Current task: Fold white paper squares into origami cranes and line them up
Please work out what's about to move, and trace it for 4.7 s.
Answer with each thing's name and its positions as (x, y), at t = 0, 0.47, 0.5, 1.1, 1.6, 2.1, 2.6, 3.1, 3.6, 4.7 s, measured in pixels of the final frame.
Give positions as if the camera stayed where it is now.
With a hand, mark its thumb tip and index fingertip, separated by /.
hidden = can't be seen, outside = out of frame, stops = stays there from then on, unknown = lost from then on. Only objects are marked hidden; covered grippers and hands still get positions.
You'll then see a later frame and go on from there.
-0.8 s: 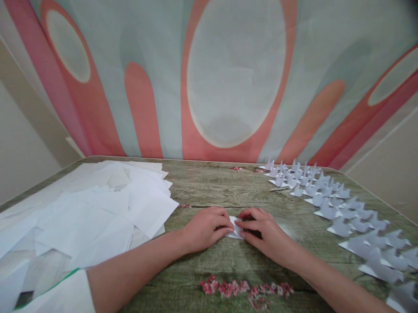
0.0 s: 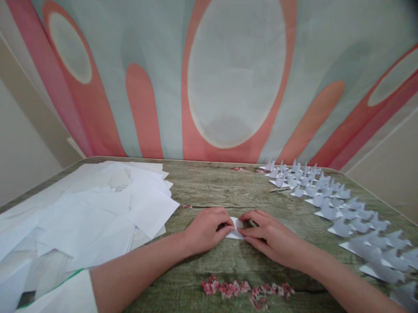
left hand: (233, 229)/(234, 231) (234, 227)/(234, 230) (234, 227)/(233, 230) (233, 226)/(232, 229) (232, 226)/(233, 229) (232, 225)/(233, 228) (231, 225)/(232, 224) (227, 223)/(231, 221) (229, 231)/(239, 224) (235, 250)/(233, 226)
right hand: (248, 238)/(238, 238) (255, 246)/(239, 239) (255, 246)/(239, 239) (278, 249)/(236, 234) (279, 251)/(238, 239) (274, 252)/(237, 239) (273, 254)/(237, 240) (271, 251)/(238, 240) (266, 249)/(237, 240) (272, 250)/(239, 243)

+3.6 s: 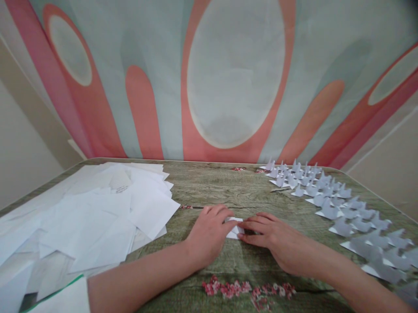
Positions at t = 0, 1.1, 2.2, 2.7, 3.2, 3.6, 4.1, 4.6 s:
left hand: (230, 231)/(240, 225) (236, 251)/(234, 227) (238, 250)/(232, 227) (234, 242)/(229, 228) (232, 233)/(229, 219) (232, 231)/(228, 217) (234, 232)/(233, 218) (233, 230)/(232, 225)
right hand: (267, 249)/(238, 241) (273, 251)/(240, 243) (253, 248)/(237, 236) (255, 248)/(238, 237) (249, 240)/(236, 238) (243, 236)/(242, 221) (243, 232)/(245, 239) (244, 229)/(242, 234)

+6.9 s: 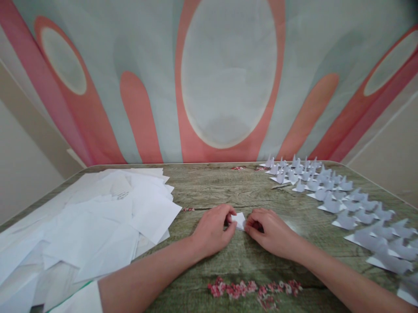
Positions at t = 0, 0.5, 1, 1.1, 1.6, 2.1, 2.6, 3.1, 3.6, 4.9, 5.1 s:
left hand: (235, 224)/(237, 220) (237, 223)/(237, 224) (238, 235)/(242, 228) (242, 245)/(247, 229) (248, 259)/(244, 231) (247, 258)/(244, 230) (247, 258)/(245, 230) (246, 259)/(244, 229) (246, 260)/(244, 229) (244, 260)/(243, 229) (238, 255)/(242, 229)
right hand: (248, 227)/(250, 234) (249, 227)/(251, 232) (250, 227)/(249, 230) (250, 227)/(250, 231) (250, 227)/(250, 231) (277, 241)/(250, 231) (265, 248)/(246, 233) (260, 242)/(248, 233) (257, 241)/(248, 234) stops

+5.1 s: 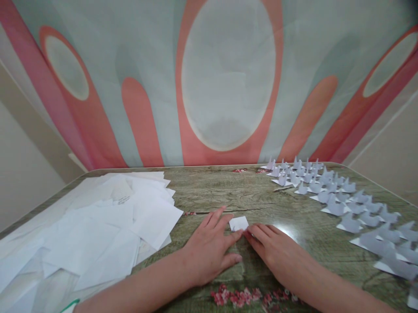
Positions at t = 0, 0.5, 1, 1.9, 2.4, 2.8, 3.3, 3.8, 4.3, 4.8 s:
left hand: (242, 261)/(245, 233) (236, 227)/(235, 228) (233, 225)/(233, 224) (242, 256)/(242, 231) (239, 250)/(238, 227) (244, 257)/(243, 229) (241, 246)/(237, 220) (247, 256)/(245, 232) (244, 253)/(243, 230) (241, 248)/(243, 231)
right hand: (259, 246)/(248, 238) (258, 245)/(247, 237) (258, 245)/(248, 239) (259, 244)/(246, 237) (259, 244)/(246, 237) (260, 246)/(247, 236) (259, 246)/(245, 234) (256, 247)/(243, 234) (264, 226)/(245, 211) (258, 230)/(244, 226)

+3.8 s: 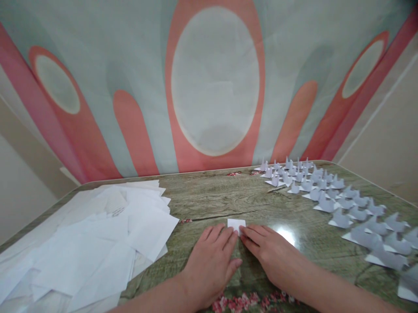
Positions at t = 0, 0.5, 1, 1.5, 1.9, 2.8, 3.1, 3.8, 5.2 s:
partly folded white origami paper: (236, 226) (238, 229) (238, 232) (236, 236) stops
left hand: (243, 262)/(241, 237) (240, 259)/(238, 235) (237, 253)/(238, 236) (234, 252)/(237, 236) (232, 249)/(234, 250) (229, 240)/(229, 245) (232, 243)/(229, 245) (232, 245)/(232, 240) (239, 261)/(240, 245)
right hand: (252, 251)/(239, 239) (259, 229)/(240, 216) (253, 233)/(239, 230) (247, 247)/(239, 250) (245, 242)/(242, 246) (243, 237)/(243, 242) (242, 237)/(243, 242) (241, 237)/(242, 241) (243, 233)/(243, 236)

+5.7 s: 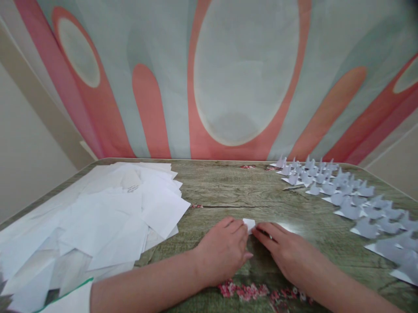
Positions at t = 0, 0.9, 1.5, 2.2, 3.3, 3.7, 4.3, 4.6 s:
partly folded white origami paper: (249, 226) (249, 225) (249, 226) (245, 226) (249, 225) (259, 220) (261, 220) (263, 221)
left hand: (254, 258)/(249, 237) (252, 258)/(248, 240) (248, 270)/(246, 239) (253, 271)/(247, 240) (244, 233)/(238, 224) (251, 228)/(247, 226) (259, 228)/(250, 229) (263, 230)/(256, 220)
right hand: (273, 245)/(251, 235) (263, 243)/(254, 235) (272, 242)/(254, 234) (262, 240)/(246, 227) (260, 227)/(253, 213) (261, 226)/(256, 212) (264, 222)/(259, 224) (263, 223)/(261, 225)

